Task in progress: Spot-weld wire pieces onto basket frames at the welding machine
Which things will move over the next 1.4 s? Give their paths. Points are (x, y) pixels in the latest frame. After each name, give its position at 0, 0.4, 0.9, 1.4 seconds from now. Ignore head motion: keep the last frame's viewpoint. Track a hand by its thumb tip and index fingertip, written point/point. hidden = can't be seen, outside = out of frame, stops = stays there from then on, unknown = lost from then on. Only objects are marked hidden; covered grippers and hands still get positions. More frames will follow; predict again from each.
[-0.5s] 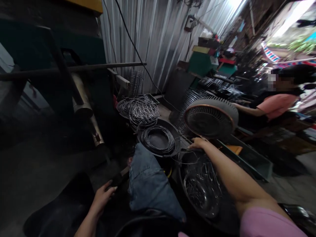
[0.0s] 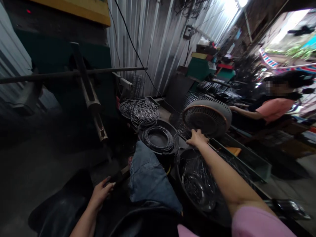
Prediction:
oval wire basket frame: (190, 144) (173, 138) (111, 163) (112, 173)
left hand: (115, 181)/(110, 177) (120, 172)/(112, 163) (95, 179)/(86, 165) (101, 175)/(95, 158)
right hand: (187, 142)/(191, 132) (184, 132)/(187, 126) (128, 161)/(125, 157) (134, 164)/(130, 161)

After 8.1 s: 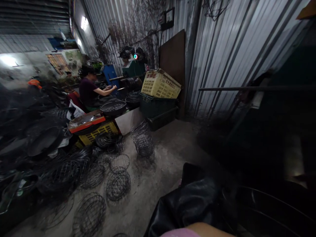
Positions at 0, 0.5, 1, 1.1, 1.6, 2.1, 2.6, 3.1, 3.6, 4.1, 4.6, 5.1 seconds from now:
oval wire basket frame: hidden hidden (283, 223) (275, 220) (263, 210) (304, 187) (309, 183) (310, 176) (308, 174) (306, 171) (308, 171) (303, 174)

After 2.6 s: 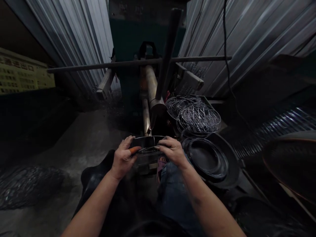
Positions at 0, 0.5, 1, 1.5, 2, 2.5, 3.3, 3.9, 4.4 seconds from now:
oval wire basket frame: (148, 146) (148, 140) (147, 139) (146, 137) (147, 136) (148, 137) (147, 139) (149, 138) (147, 140)
left hand: (137, 152)/(141, 147) (136, 147)/(139, 143) (135, 146)/(138, 140) (135, 142)/(136, 136) (136, 141)/(137, 135) (150, 154)/(148, 142) (151, 148)/(142, 137) (152, 145)/(144, 134) (150, 146)/(140, 136)
right hand: (157, 145)/(157, 146) (161, 135)/(163, 137) (161, 134)/(162, 135) (160, 130)/(162, 132) (160, 129)/(162, 131) (168, 135)/(169, 132) (160, 142)/(156, 145) (158, 133)/(155, 135) (164, 149)/(161, 149)

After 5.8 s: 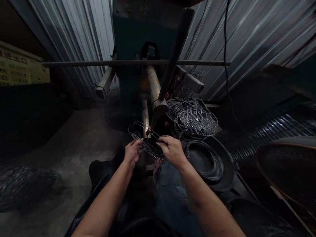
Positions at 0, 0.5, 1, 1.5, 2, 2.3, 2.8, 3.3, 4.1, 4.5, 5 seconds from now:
left hand: (142, 139)/(141, 139) (144, 140)/(143, 141) (140, 140)/(143, 145) (141, 141)/(142, 143) (141, 141)/(145, 144) (142, 139)/(147, 142) (144, 148)/(136, 139) (155, 154)/(148, 139) (151, 148)/(143, 135) (152, 149)/(144, 135) (148, 145)/(139, 134)
right hand: (159, 142)/(155, 144) (159, 140)/(157, 139) (162, 148)/(159, 150) (158, 142)/(155, 144) (159, 142)/(155, 142) (157, 137)/(154, 140) (167, 148)/(167, 147) (169, 153)/(167, 153) (157, 137)/(155, 141) (155, 135)/(153, 137) (162, 149)/(160, 148)

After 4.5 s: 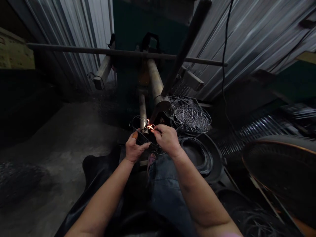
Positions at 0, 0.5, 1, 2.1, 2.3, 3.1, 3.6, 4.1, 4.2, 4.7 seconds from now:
left hand: (149, 144)/(141, 130) (146, 141)/(136, 129) (144, 140)/(135, 129) (142, 139)/(140, 137) (138, 136)/(137, 138) (138, 136)/(138, 137) (139, 135)/(138, 136) (141, 136)/(141, 137) (142, 136)/(142, 137) (138, 134)/(141, 139)
right hand: (154, 130)/(152, 132) (160, 144)/(158, 143) (157, 140)/(153, 140) (160, 135)/(161, 128) (154, 137)/(155, 129) (152, 137)/(153, 127) (154, 138)/(155, 131) (156, 137)/(158, 131) (156, 138)/(158, 131) (158, 133)/(158, 131)

